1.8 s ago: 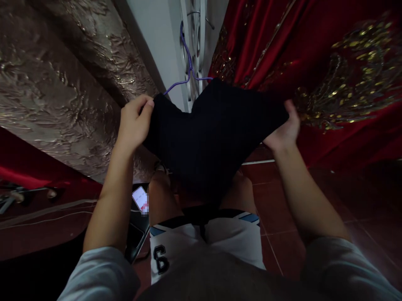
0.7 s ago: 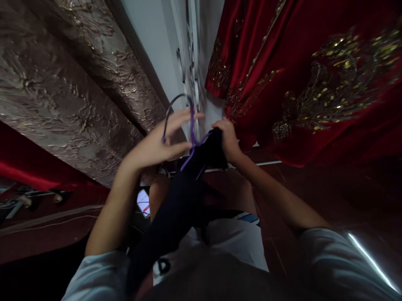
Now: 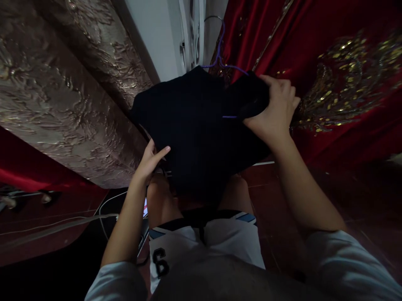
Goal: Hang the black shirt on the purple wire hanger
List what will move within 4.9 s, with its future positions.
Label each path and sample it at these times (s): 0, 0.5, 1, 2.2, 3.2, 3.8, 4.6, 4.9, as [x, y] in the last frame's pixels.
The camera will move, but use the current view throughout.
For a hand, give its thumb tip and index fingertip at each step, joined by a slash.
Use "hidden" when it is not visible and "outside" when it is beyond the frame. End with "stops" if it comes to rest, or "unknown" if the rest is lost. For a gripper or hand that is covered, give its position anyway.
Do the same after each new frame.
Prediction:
black shirt: [198, 130] [195, 138] [198, 140] [206, 135] [211, 137] [210, 167] [195, 168] [199, 160]
purple wire hanger: [220, 65] [204, 79] [211, 82] stops
left hand: [170, 146]/[166, 135] [173, 152]/[164, 141] [177, 162]/[171, 157] [205, 151]/[205, 141] [164, 140]/[164, 145] [204, 153]/[204, 153] [169, 180]/[165, 182] [158, 152]/[157, 148]
right hand: [244, 114]/[260, 80] [241, 129]/[243, 91] [205, 160]/[209, 162] [210, 108]/[206, 126] [211, 158]/[206, 162] [200, 171]/[202, 158] [216, 131]/[219, 135] [228, 126]/[231, 134]

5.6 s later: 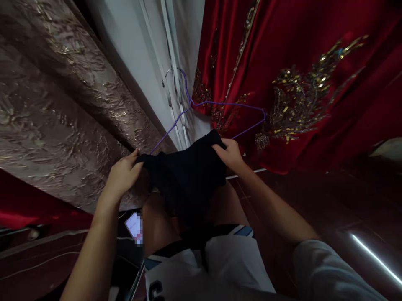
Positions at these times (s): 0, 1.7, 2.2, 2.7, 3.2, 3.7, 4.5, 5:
black shirt: [187, 177] [200, 166] [195, 159] [180, 178] [162, 201] [179, 164] [186, 164] [186, 158]
purple wire hanger: [191, 107] [183, 110] [184, 111] [164, 147] [145, 181] [156, 115] [173, 105] [171, 114]
left hand: [143, 160]/[144, 158] [147, 135]/[154, 129] [135, 142]/[141, 136] [158, 143]/[167, 136] [126, 207]/[140, 201] [159, 175]/[158, 161] [183, 181]/[183, 177] [193, 191]/[187, 190]

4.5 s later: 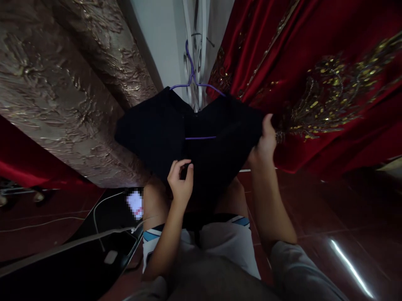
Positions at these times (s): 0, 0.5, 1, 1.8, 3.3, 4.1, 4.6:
black shirt: [195, 149] [195, 144] [198, 144] [195, 140] [207, 140] [196, 188] [191, 172]
purple wire hanger: [193, 83] [189, 92] stops
left hand: [190, 166]/[191, 162] [199, 177]/[192, 175] [201, 182]/[199, 177] [208, 173]/[207, 174] unknown
right hand: [268, 112]/[251, 112] [203, 184]/[203, 185] [202, 182]/[202, 187] [205, 116]/[202, 128] [199, 164]/[201, 173] [188, 176]/[188, 166] [195, 133]/[191, 129]

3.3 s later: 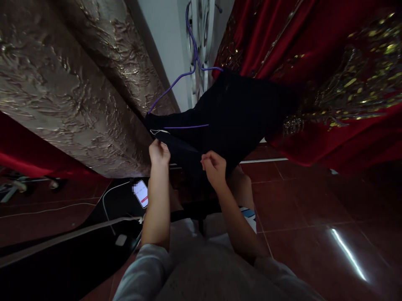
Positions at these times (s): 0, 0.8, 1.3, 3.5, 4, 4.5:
black shirt: [214, 130] [201, 180] [195, 164] [238, 129] [214, 134] [224, 112]
purple wire hanger: [197, 69] [197, 69] [197, 69] [200, 67] [198, 68] [182, 49]
right hand: [204, 156]/[206, 165] [193, 168]/[193, 158] [200, 122]/[195, 117] unknown

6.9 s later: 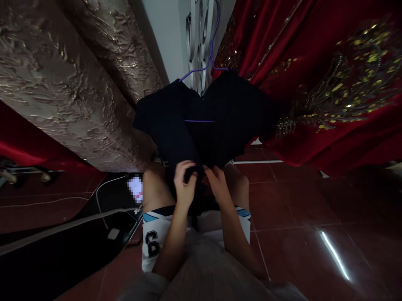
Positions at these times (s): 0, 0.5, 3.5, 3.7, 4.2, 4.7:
black shirt: [200, 130] [202, 127] [213, 128] [209, 138] [196, 177] [200, 169]
left hand: [193, 171]/[190, 165] [203, 172]/[208, 170] unknown
right hand: [204, 165]/[205, 172] [209, 167]/[211, 164] [200, 163]/[203, 169] [214, 161]/[214, 165] [191, 159]/[195, 147] [213, 148]/[201, 145]

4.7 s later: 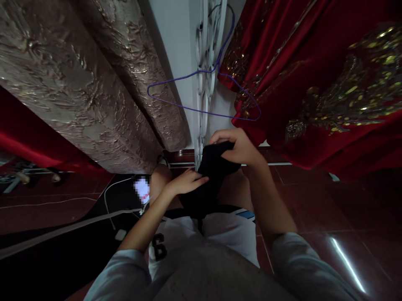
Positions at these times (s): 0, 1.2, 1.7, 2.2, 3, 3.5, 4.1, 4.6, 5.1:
black shirt: [210, 171] [209, 150] [235, 135] [216, 134] [193, 167] [185, 162] [208, 136] [210, 132] [210, 131]
purple wire hanger: [216, 72] [219, 69] [216, 65] [214, 73] [169, 118] [154, 126] [208, 63] [207, 71] [207, 71]
right hand: [223, 151]/[211, 148] [264, 127]/[291, 96] unknown

